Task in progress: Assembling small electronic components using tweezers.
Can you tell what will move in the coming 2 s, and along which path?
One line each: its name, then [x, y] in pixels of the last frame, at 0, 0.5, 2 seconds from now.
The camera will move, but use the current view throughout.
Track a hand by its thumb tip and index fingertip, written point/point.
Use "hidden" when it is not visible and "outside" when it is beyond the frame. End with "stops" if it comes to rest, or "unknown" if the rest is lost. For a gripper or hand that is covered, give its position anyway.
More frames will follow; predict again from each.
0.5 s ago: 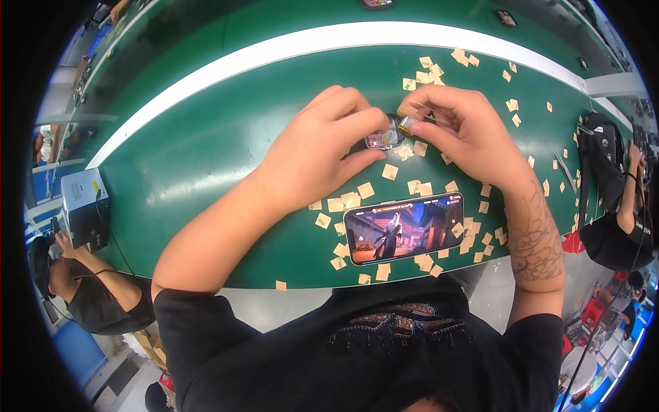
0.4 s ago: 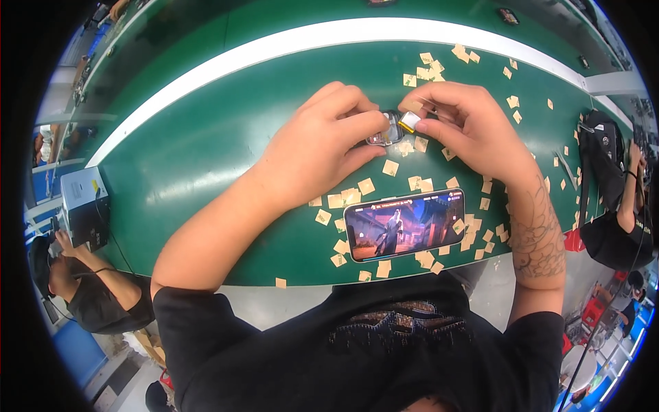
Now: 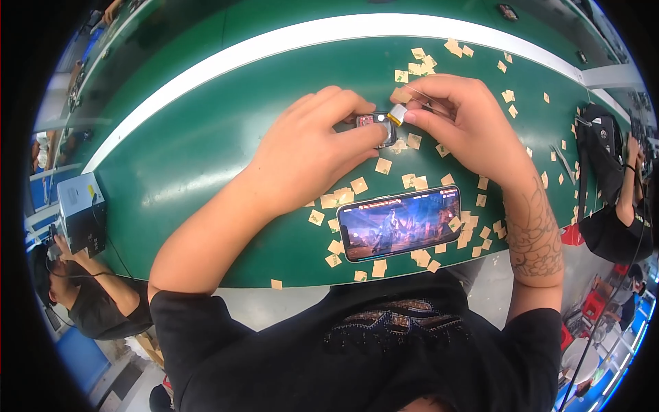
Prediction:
small silver battery with yellow tape: [397, 114] [396, 121] [379, 126]
left hand: [363, 153]/[378, 133] [362, 151]/[375, 130] [362, 149]/[369, 114]
right hand: [406, 116]/[401, 98] [409, 120]/[401, 104] [389, 118]/[386, 104]

